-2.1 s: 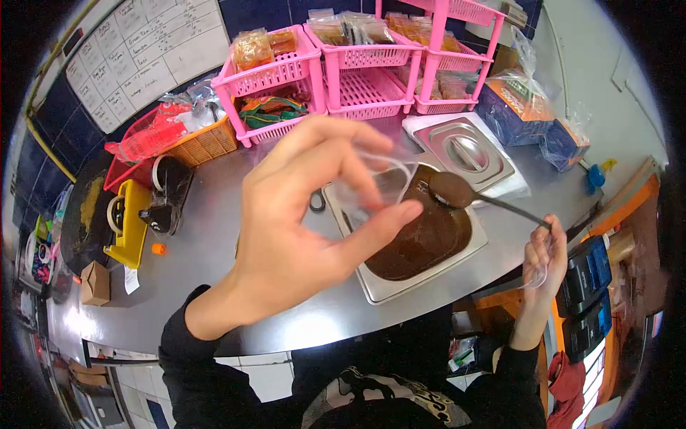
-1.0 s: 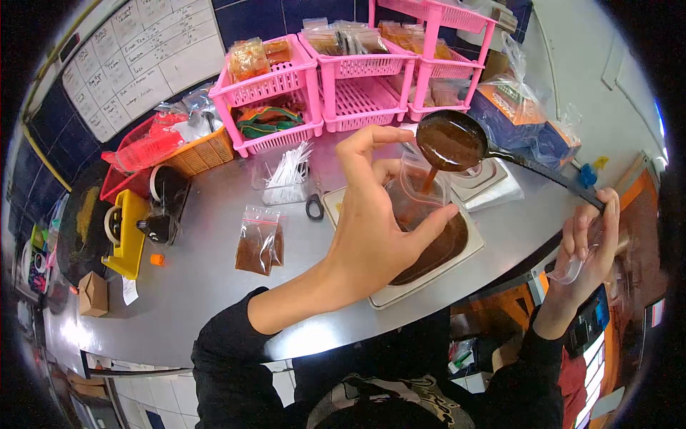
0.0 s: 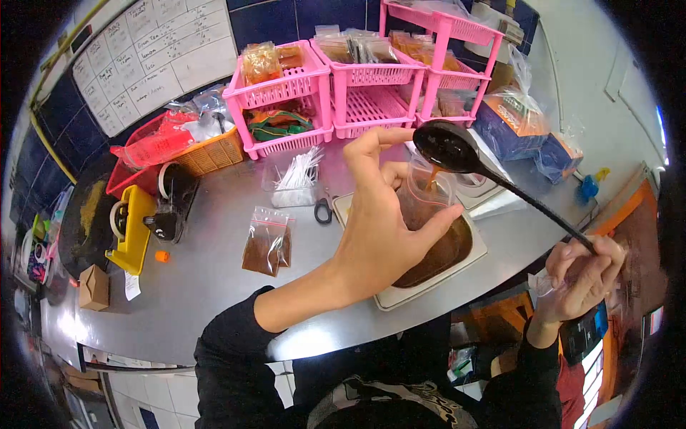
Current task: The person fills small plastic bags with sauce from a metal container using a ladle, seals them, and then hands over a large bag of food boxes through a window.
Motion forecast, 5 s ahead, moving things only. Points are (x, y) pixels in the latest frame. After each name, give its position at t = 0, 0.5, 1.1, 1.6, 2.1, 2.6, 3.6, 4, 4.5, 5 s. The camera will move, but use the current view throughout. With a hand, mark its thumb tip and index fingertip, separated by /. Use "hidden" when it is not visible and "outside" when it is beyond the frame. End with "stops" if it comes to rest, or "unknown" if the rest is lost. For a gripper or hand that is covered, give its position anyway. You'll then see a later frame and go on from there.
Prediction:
black ladle: (489, 174) (487, 160) (472, 236) (466, 238) (458, 240) (448, 242) stops
small clear zip bag: (427, 196) (425, 199) (415, 191) (454, 247) (453, 248) (400, 284) (255, 258) stops
small clear zip bag: (544, 283) (550, 267) (556, 262) (467, 295) (466, 292) (446, 320) (418, 387) (404, 391) (440, 367) (446, 346)
left hand: (450, 211)/(404, 130) (452, 210)/(403, 133) (447, 206)/(391, 115) (462, 239)/(414, 142) (448, 216)/(405, 152) (401, 253)/(368, 164) (410, 410)/(402, 394) (407, 408)/(385, 394) (425, 375)/(431, 367) (446, 359)/(448, 350)
right hand: (606, 258)/(598, 235) (559, 205)/(547, 194) (544, 234)/(549, 217) (482, 238)/(489, 219) (478, 233)/(478, 225) (434, 276)/(432, 269) (485, 354)/(486, 332) (418, 401)/(450, 385) (424, 372)/(433, 357) (452, 346)/(462, 336)

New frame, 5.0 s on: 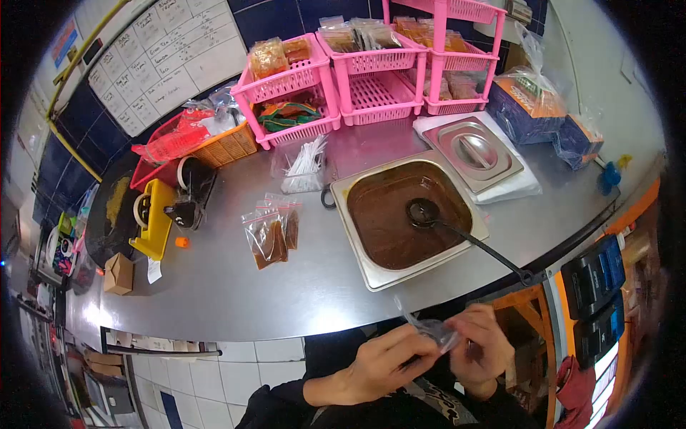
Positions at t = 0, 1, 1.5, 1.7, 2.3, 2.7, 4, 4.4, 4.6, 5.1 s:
black ladle: (459, 233) (459, 233) (459, 233) (459, 233) (447, 228) (438, 246) (434, 250) (451, 236) (457, 231) (499, 147)
small clear zip bag: (434, 334) (391, 299) (355, 284) (335, 275) (255, 236) (267, 220) (278, 135) (283, 134) (293, 136) (363, 176)
left hand: (433, 348)/(434, 338) (442, 343)/(438, 325) unknown
right hand: (443, 334)/(452, 324) (417, 343)/(419, 330) unknown

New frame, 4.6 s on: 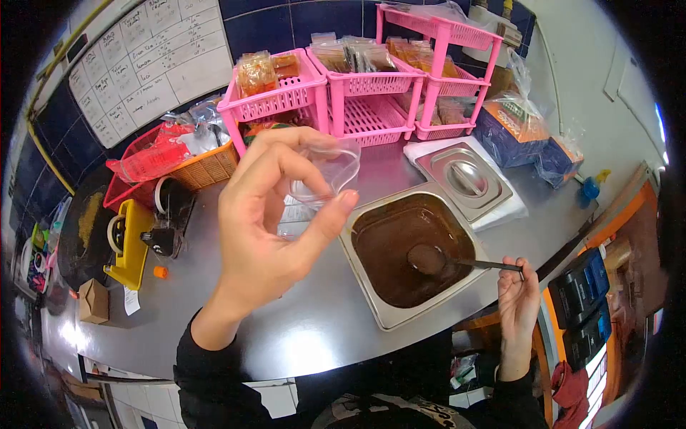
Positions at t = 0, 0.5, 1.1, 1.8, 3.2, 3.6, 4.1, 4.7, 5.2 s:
black ladle: (459, 262) (504, 183) (472, 181) (476, 205) (462, 177) (475, 240) (463, 260) stops
small clear zip bag: (322, 177) (388, 221) (398, 232) (395, 228) (392, 227) (371, 208) (437, 318) (458, 317) (444, 334)
left hand: (350, 199)/(327, 186) (408, 247)/(394, 205) (420, 251)/(371, 179) (413, 253)/(361, 177) (411, 254)/(353, 173) (395, 233)/(317, 148) (446, 349)/(433, 277) (431, 320)/(407, 262) (420, 353)/(425, 290)
right hand: (531, 261)/(521, 260) (584, 212)/(573, 202) (598, 197)/(586, 190) (617, 275)/(608, 258) (566, 210)/(553, 196) (566, 234)/(553, 231) (427, 341)/(476, 311) (484, 319)/(488, 306) (442, 348)/(456, 336)

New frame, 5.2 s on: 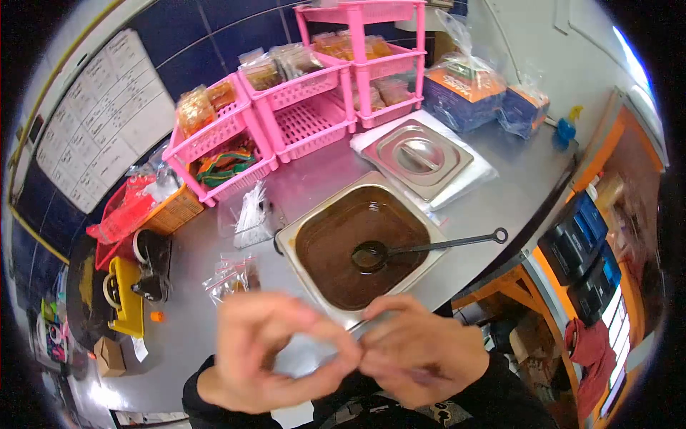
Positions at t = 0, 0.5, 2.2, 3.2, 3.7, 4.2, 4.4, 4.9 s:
small clear zip bag: (370, 341) (234, 333) (256, 298) stops
small clear zip bag: hidden hidden (466, 321) hidden hidden (476, 335) (477, 320) (470, 346)
left hand: (348, 362)/(307, 307) (210, 312)/(172, 281) (364, 391)/(356, 368) (407, 340)/(406, 335) unknown
right hand: (373, 355)/(375, 345) (462, 267)/(460, 256) (490, 305)/(496, 306) (461, 367)/(467, 357) unknown

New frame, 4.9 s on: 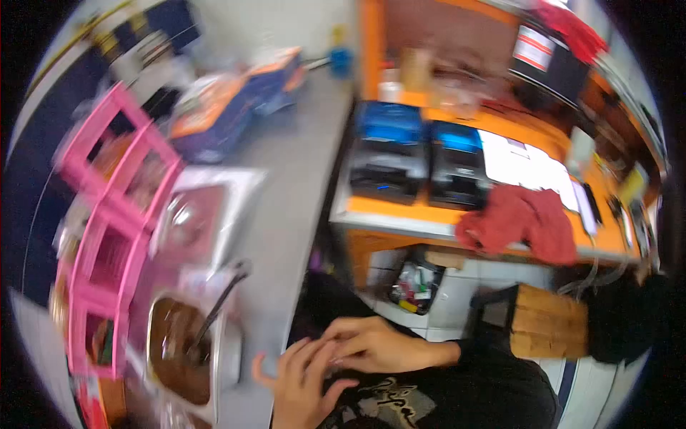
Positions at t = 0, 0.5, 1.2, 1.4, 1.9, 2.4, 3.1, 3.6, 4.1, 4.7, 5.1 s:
black ladle: (211, 317) (211, 317) (226, 346) (241, 332) (234, 308) (224, 294) (149, 240) (125, 226) (111, 283) (101, 314) (103, 322)
small clear zip bag: (327, 361) (290, 392) outside outside outside (87, 408) (124, 381) (124, 374) (116, 378) (112, 385) (109, 385)
left hand: (348, 374)/(329, 343) (299, 396)/(269, 377) outside outside outside (107, 419)/(101, 423) (131, 377)/(114, 377) (136, 371)/(96, 350) (131, 365)/(74, 359) (121, 374)/(73, 365) (126, 373)/(69, 371)
right hand: (338, 364)/(332, 357) (302, 333)/(292, 299) (209, 280)/(211, 293) (235, 266)/(235, 277) (250, 258)/(245, 267) (251, 249)/(245, 258) (197, 175)/(181, 187) (169, 146)/(153, 163) (119, 192)/(108, 209) (99, 286)/(96, 283) (124, 364)/(118, 340)

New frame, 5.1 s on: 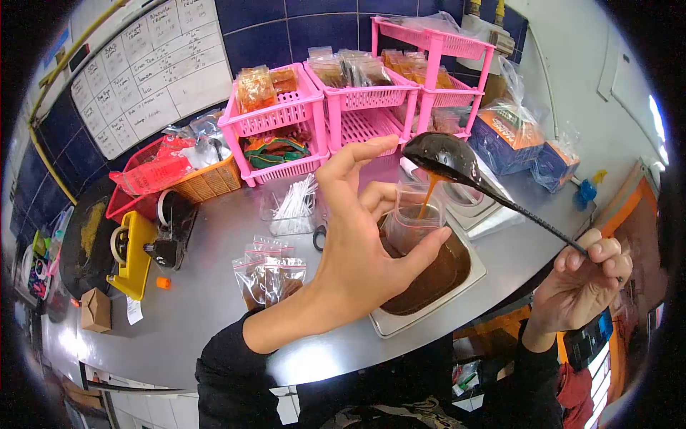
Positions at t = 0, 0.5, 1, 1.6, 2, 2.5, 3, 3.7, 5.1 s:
black ladle: (493, 194) (489, 168) (469, 245) (460, 256) (455, 262) stops
small clear zip bag: (415, 219) (407, 221) (374, 208) (445, 293) (378, 355) (369, 369) (290, 313) (294, 295) (274, 308)
left hand: (435, 234)/(381, 143) (437, 234)/(379, 141) (405, 208)/(334, 111) (428, 306)/(409, 227) (339, 353)/(313, 307) (345, 367)/(326, 339) (276, 301)/(269, 278) (293, 283)/(287, 260) (427, 370)/(423, 364)
right hand: (613, 280)/(606, 265) (587, 209)/(572, 195) (556, 239)/(544, 234) (473, 284)/(485, 273) (397, 352)/(389, 343) (362, 371)/(365, 363) (503, 299)/(496, 298) (474, 267)/(473, 258) (430, 373)/(433, 356)

